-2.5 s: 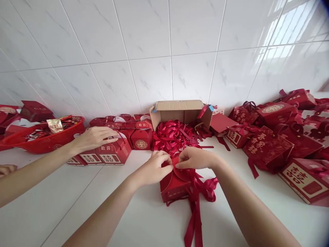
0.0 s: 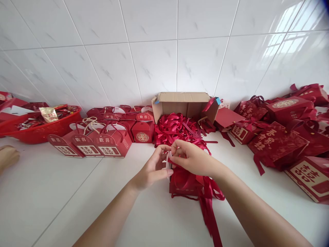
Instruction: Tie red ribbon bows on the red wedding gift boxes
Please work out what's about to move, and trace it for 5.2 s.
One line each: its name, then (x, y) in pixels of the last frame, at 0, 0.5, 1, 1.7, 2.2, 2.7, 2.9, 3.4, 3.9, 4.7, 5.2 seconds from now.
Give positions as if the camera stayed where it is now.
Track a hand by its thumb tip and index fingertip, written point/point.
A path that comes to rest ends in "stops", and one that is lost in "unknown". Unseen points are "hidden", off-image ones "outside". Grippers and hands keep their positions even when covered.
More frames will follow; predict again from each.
red satin ribbon: (180, 165) (182, 165) (181, 159) (188, 160) (189, 161) (187, 161) (187, 161) (190, 167) (192, 171) (193, 173) (197, 173)
left hand: (173, 170)/(173, 154) (168, 155)/(165, 164) unknown
right hand: (173, 159)/(174, 158) (173, 157)/(172, 156) (204, 172)/(207, 164) (210, 158)/(228, 158) (214, 162)/(221, 158) (206, 177)/(201, 179) (209, 165)/(201, 164) (229, 139)/(226, 139) (235, 116)/(229, 125) (244, 103)/(231, 114) (234, 103)/(225, 109)

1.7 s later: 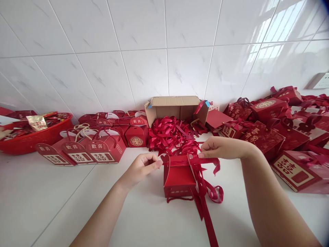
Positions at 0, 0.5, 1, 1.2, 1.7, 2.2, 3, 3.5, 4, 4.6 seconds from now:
red satin ribbon: (179, 161) (181, 161) (180, 161) (179, 162) (179, 167) (180, 170) (179, 170) (182, 170) (180, 140) (182, 136)
left hand: (163, 161)/(156, 169) (158, 170)/(157, 171) (164, 187)/(166, 182) (158, 171)/(160, 165) (144, 138)/(149, 141) (153, 123)/(157, 118) (156, 115)/(161, 113) (164, 113)/(169, 119) (184, 132)/(180, 140) (174, 140)/(176, 129)
right hand: (198, 157)/(215, 156) (204, 161)/(210, 157) (197, 176)/(193, 178) (198, 164)/(193, 164) (212, 138)/(210, 138) (214, 118)/(211, 126) (218, 107)/(210, 116) (209, 107)/(205, 112) (190, 128)/(179, 131) (204, 125)/(191, 122)

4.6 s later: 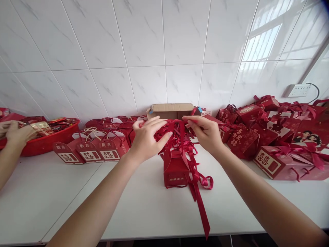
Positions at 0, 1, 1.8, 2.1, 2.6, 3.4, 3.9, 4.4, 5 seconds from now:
red satin ribbon: (176, 130) (177, 157) (177, 161) (178, 160) (183, 151) (174, 155) (184, 146) (177, 154) (177, 156)
left hand: (171, 132)/(172, 126) (171, 160)/(167, 155) (169, 159)/(159, 164) (168, 156)/(161, 159) (180, 147)/(172, 145) (172, 155)/(166, 163) (181, 136)/(186, 138) (177, 155)/(175, 156) (174, 157)/(175, 156)
right hand: (191, 122)/(183, 120) (183, 154)/(190, 159) (188, 157)/(196, 165) (196, 147)/(197, 157) (187, 152)/(184, 151) (178, 155)/(178, 157) (178, 155)/(188, 163) (179, 152)/(188, 154) (178, 158)/(177, 160)

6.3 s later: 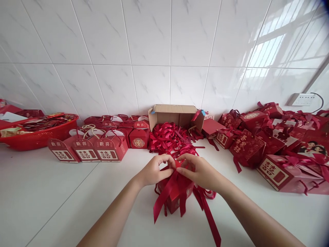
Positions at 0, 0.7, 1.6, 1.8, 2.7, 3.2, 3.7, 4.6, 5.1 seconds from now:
red satin ribbon: (175, 172) (170, 176) (169, 180) (169, 179) (177, 175) (179, 176) (179, 175) (175, 178) (175, 178)
left hand: (171, 170)/(175, 170) (167, 165)/(169, 167) (174, 162)/(170, 171) (178, 168)/(164, 171) (178, 175)/(164, 174) (179, 177)/(166, 178) (176, 173)/(161, 172) (173, 165)/(174, 169) (161, 157)/(168, 161)
right hand: (179, 168)/(177, 162) (185, 173)/(169, 178) (184, 175)/(170, 184) (184, 175)/(170, 185) (188, 166)/(189, 166) (187, 171)/(194, 176) (192, 167)/(191, 172) (201, 198)/(183, 163) (196, 207)/(180, 159)

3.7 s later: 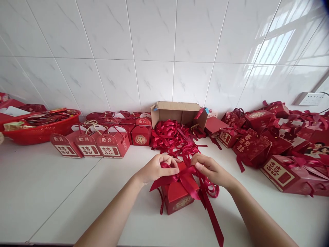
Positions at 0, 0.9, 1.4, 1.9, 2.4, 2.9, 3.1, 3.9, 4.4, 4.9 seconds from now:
red gift box with round gold emblem: (177, 191) (180, 190) (180, 190) (230, 138) (230, 145) (224, 142) (221, 137) (222, 138) (222, 138) (219, 138)
red satin ribbon: (182, 173) (179, 175) (178, 176) (236, 131) (233, 138) (227, 135) (224, 131) (225, 131) (225, 131) (221, 131)
plain red box with flat lid: (216, 125) (216, 125) (216, 125) (216, 125) (216, 125) (216, 125) (216, 125) (213, 118) (216, 116) (210, 122)
left hand: (180, 171)/(164, 169) (177, 162)/(177, 167) (164, 155)/(171, 158) (161, 152)/(166, 152) (164, 153)/(168, 154) (165, 155)/(170, 155) (168, 156)/(172, 158) (166, 156)/(169, 158) (166, 155)/(169, 158) (169, 158)/(172, 161)
right hand: (196, 165)/(194, 170) (205, 196)/(186, 161) (199, 206)/(183, 156) (226, 141)/(239, 136) (224, 145)/(237, 143) (216, 143)/(228, 140) (215, 137)/(228, 134) (223, 121)/(221, 120) (228, 114)/(232, 114) (218, 141)/(222, 133)

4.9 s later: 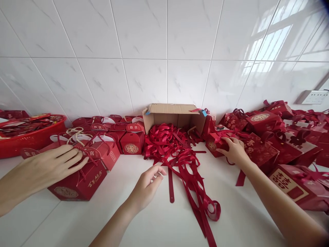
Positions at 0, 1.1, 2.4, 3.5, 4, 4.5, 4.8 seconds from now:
red gift box with gold lettering and cord handles: (80, 178) (78, 182) (161, 182) (159, 177) stops
red satin ribbon: hidden (201, 200) (187, 134) (204, 144) (199, 153) (192, 166) (197, 173)
left hand: (161, 175)/(165, 178) (82, 189)/(55, 177) (174, 141)/(175, 147) (153, 159)/(149, 163) (162, 163)/(169, 163) (165, 161)/(164, 161) (166, 162)/(167, 160)
right hand: (218, 148)/(222, 138) (206, 206)/(213, 212) (195, 139)/(200, 134) (239, 115)/(245, 119) unknown

